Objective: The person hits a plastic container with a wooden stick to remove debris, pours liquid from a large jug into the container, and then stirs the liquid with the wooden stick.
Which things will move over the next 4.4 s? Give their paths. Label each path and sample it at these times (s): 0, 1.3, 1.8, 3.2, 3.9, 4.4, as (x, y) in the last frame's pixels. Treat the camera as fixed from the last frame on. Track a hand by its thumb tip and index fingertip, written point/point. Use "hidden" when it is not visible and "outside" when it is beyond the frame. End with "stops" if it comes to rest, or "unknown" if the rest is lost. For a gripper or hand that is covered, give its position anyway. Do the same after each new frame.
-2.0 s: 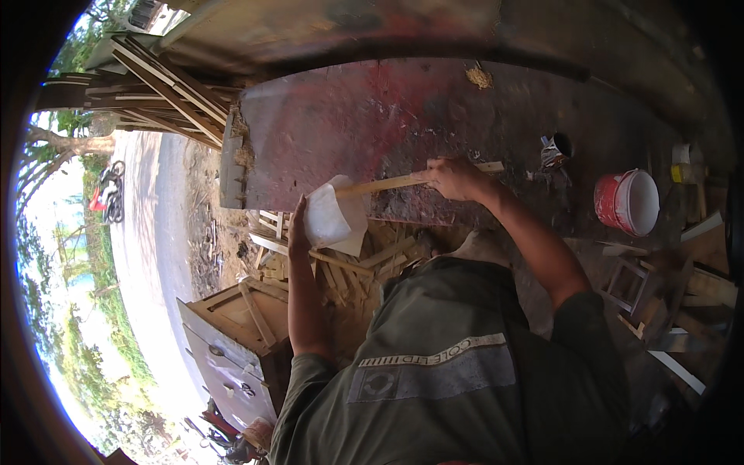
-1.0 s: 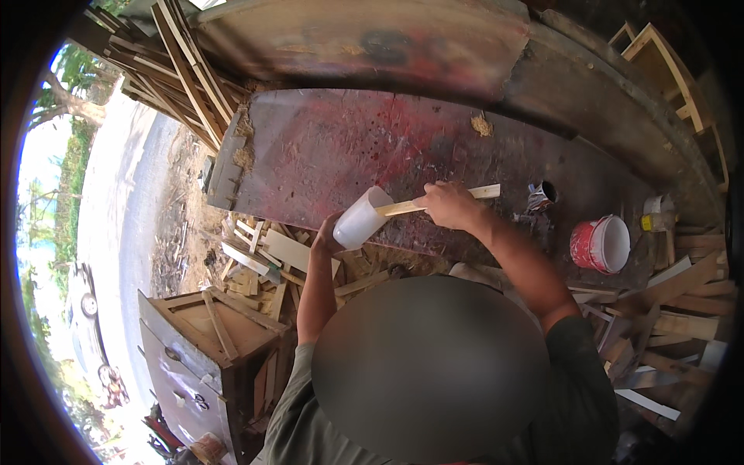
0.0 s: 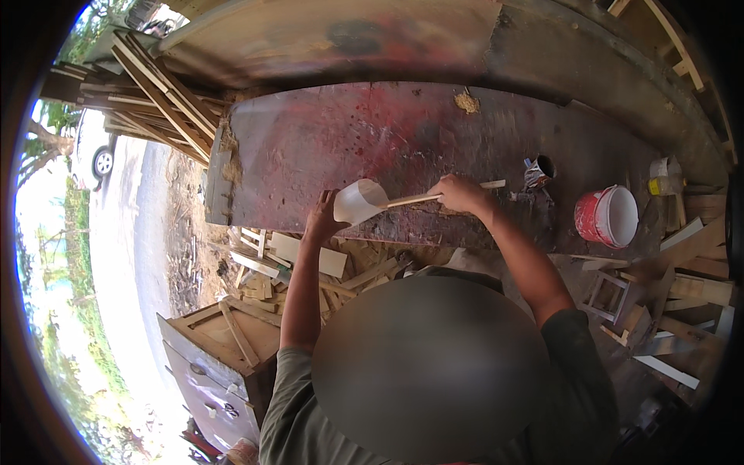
translucent white plastic container: (359, 202) (347, 234) (346, 241) (359, 218) (365, 188) (370, 214)
flat wooden stick: (437, 195) (418, 179) (416, 178) (420, 144) (417, 184) (423, 203)
left hand: (348, 225)/(339, 190) (327, 248)/(337, 213) (322, 250)/(338, 223) (342, 241)/(340, 196) (385, 218)/(354, 214) (350, 236)/(339, 193)
right hand: (443, 198)/(429, 195) (429, 184)/(414, 184) (433, 174)/(413, 179) (437, 143)/(423, 147) (412, 195)/(413, 191) (428, 210)/(427, 204)

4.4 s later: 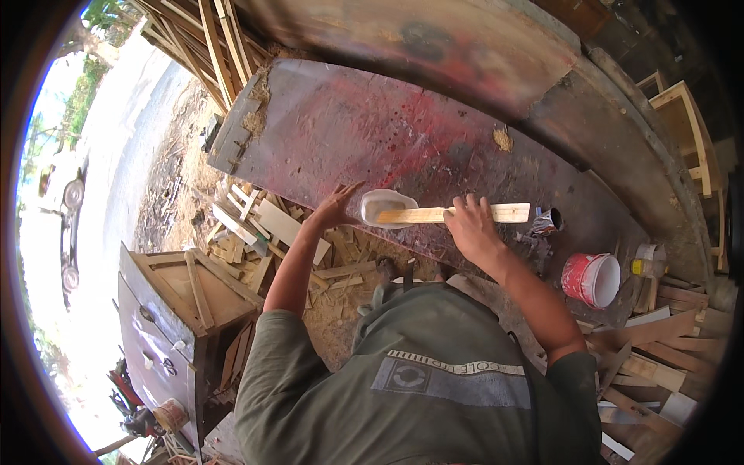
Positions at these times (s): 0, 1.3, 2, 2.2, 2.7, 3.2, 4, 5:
translucent white plastic container: (387, 209) (367, 201) (380, 241) (376, 252) (375, 258) (375, 261) (376, 205) (379, 207)
flat wooden stick: (451, 215) (434, 223) (453, 188) (454, 197) (467, 211) (455, 214) (445, 215) (451, 234)
left hand: (360, 224)/(364, 179) (345, 219)/(353, 182) (362, 251)/(372, 216) (355, 257)/(371, 227) (354, 263)/(371, 237) (356, 266)/(366, 235) (365, 224)/(357, 198) (367, 231)/(367, 207)
right hand: (454, 222)/(453, 217) (451, 231)/(443, 222) (472, 190)/(454, 191) (469, 193)/(452, 196) (475, 212)/(458, 218) (462, 211)/(448, 215) (445, 228)/(443, 214) (465, 247)/(453, 231)

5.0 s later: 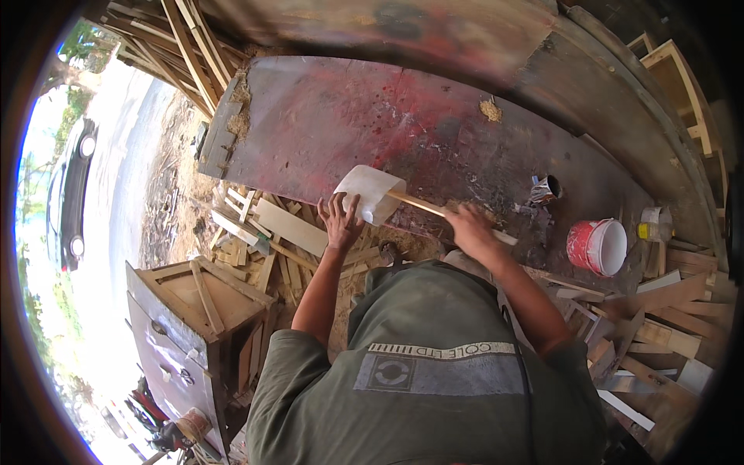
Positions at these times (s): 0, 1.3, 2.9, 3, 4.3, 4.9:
translucent white plastic container: (370, 193) (397, 190) (396, 169) (394, 165) (376, 157) (366, 167)
flat wooden stick: (444, 213) (477, 185) (488, 200) (488, 197) (417, 211) (419, 206)
left hand: (360, 218)/(356, 194) (395, 213)/(374, 189) (383, 142)/(388, 139) (379, 141)/(384, 137) (368, 166)/(364, 145) (353, 182)/(343, 160)
right hand: (460, 224)/(446, 209) (503, 226)/(503, 206) (504, 243)/(508, 230) (504, 242)/(508, 229) (434, 226)/(425, 211) (427, 224)/(419, 203)

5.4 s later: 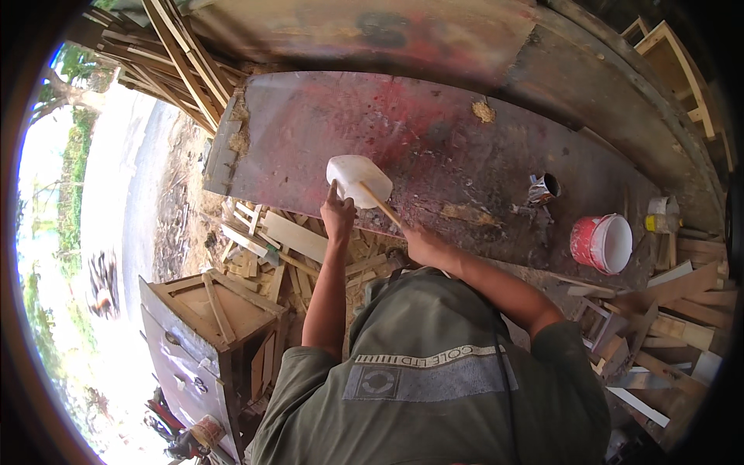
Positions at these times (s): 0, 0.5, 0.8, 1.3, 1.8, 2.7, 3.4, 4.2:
translucent white plastic container: (359, 181) (359, 185) (356, 185) (361, 180) (360, 181) (374, 159) (382, 144) (379, 150)
flat wooden stick: (400, 224) (416, 223) (410, 229) (416, 213) (412, 217) (424, 191) (433, 194) (428, 200)
left hand: (346, 200)/(334, 180) (349, 209)/(335, 191) (348, 208)/(331, 190) (354, 200)/(337, 177) (350, 202)/(335, 179) (375, 154)/(359, 146) (381, 133)/(367, 123) (378, 176)/(373, 148)
right hand: (414, 241)/(405, 220) (433, 238)/(423, 220) (441, 250)/(429, 229) (426, 226)/(416, 214) (421, 227)/(413, 215) (444, 214)/(434, 203) (437, 202)/(429, 195) (429, 204)/(420, 194)

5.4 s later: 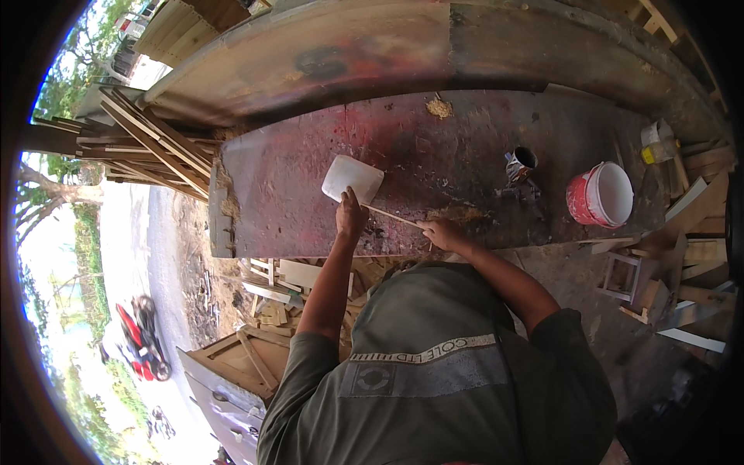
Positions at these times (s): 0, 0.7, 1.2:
flat wooden stick: (414, 224) (416, 205) (412, 215)
left hand: (359, 206)/(347, 187) (353, 195)/(345, 187) (339, 191)/(337, 186)
right hand: (425, 232)/(417, 222) (433, 220)/(427, 212) (429, 220)/(422, 212)

